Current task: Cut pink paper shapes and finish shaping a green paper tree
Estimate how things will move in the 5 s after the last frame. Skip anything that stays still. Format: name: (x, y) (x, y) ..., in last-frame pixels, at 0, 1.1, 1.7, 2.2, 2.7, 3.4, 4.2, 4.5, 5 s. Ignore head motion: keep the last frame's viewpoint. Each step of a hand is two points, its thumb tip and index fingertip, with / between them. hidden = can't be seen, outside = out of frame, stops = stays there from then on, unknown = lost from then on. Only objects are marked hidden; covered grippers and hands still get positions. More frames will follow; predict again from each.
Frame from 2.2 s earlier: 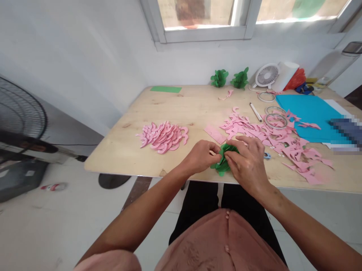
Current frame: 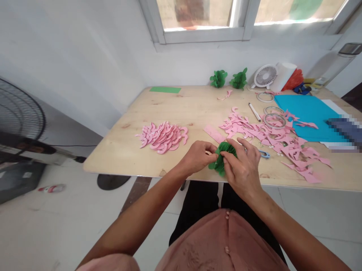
right hand: (227, 159)/(221, 157) (220, 164)/(220, 156) (220, 164)/(220, 155) (222, 164)/(220, 156) (224, 163)/(223, 150) (225, 164)/(221, 156) (226, 163)/(223, 158) (225, 163)/(222, 158) (224, 167)/(220, 157)

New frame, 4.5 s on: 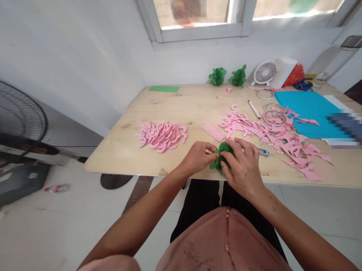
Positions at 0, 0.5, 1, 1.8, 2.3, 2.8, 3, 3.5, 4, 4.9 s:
right hand: (224, 161)/(221, 156) (222, 165)/(219, 155) (221, 165)/(218, 153) (227, 161)/(223, 149) (230, 159)/(225, 151) (225, 162)/(220, 155) (224, 164)/(218, 154) (232, 158)/(224, 152) (236, 154)/(234, 152) (239, 156)/(238, 139)

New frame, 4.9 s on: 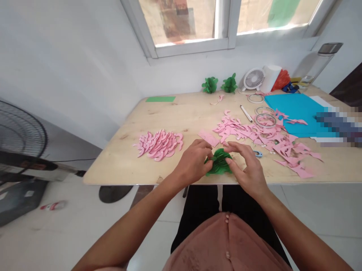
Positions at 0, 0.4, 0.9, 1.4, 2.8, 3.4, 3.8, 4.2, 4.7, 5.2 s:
green honeycomb paper tree: (219, 162) (217, 163) (216, 163) (216, 162) (220, 153) (219, 159) (223, 157) (226, 156) (217, 152) (214, 152)
left hand: (209, 161)/(211, 165) (210, 160)/(213, 164) (210, 160)/(213, 163) (209, 160)/(212, 163) (214, 159)/(210, 147) (211, 153)/(209, 150) (211, 165)/(206, 150) (229, 171)/(215, 142) (219, 163)/(206, 138) (216, 162)/(202, 139)
right hand: (230, 159)/(228, 143) (220, 160)/(209, 147) (220, 158)/(209, 148) (221, 158)/(209, 146) (229, 145)/(234, 140) (228, 150)/(231, 144) (236, 154)/(240, 143) (243, 156)/(245, 144) (239, 157)/(242, 145) (230, 157)/(231, 142)

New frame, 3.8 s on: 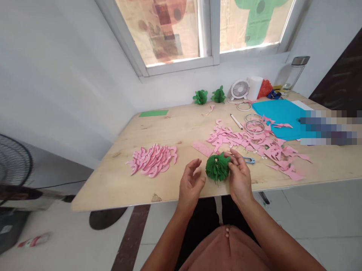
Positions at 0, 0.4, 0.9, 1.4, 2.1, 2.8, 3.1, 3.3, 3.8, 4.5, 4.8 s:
green honeycomb paper tree: (217, 167) (219, 166) (211, 163) (208, 163) (209, 162) (209, 162) (209, 163) (209, 166) (212, 164) (211, 162) (210, 160)
left hand: (205, 176)/(199, 161) (223, 181)/(207, 153) (213, 173)/(198, 150) (210, 173)/(195, 151) (209, 172)/(195, 151) (209, 172)/(196, 152) (211, 173)/(196, 152) (213, 176)/(195, 152) (206, 180)/(191, 154) (214, 171)/(200, 144) (210, 168)/(196, 144)
right hand: (229, 163)/(232, 151) (235, 165)/(236, 152) (232, 166)/(234, 153) (224, 167)/(223, 151) (227, 168)/(226, 152) (227, 169)/(224, 153) (226, 168)/(225, 153) (226, 167)/(225, 153) (225, 169)/(224, 155) (225, 169)/(222, 154) (224, 168)/(221, 152)

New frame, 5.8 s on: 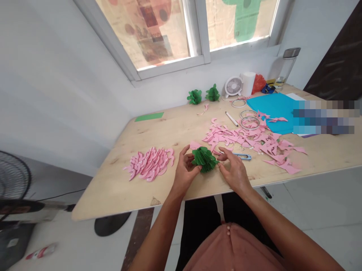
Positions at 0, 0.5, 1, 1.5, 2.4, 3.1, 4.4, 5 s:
blue-handled thread snips: (238, 156) (238, 156) (238, 156) (231, 156) (230, 154) (225, 154) stops
right hand: (220, 163)/(218, 149) (220, 165)/(217, 149) (218, 165)/(215, 149) (236, 152)/(237, 156) (233, 144)/(237, 157) (227, 152)/(225, 154) stops

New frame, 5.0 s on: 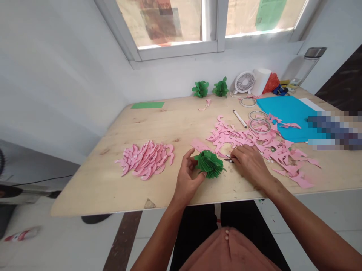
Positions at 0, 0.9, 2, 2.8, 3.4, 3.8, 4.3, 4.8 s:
blue-handled thread snips: (232, 160) (232, 159) (231, 160) (236, 162) (256, 173) stops
right hand: (235, 156)/(234, 160) (237, 154)/(235, 159) (236, 155)/(235, 158) (237, 160)/(236, 163) (229, 171)/(227, 174) (227, 169)/(225, 171) (234, 175)/(231, 177) (227, 168)/(226, 168)

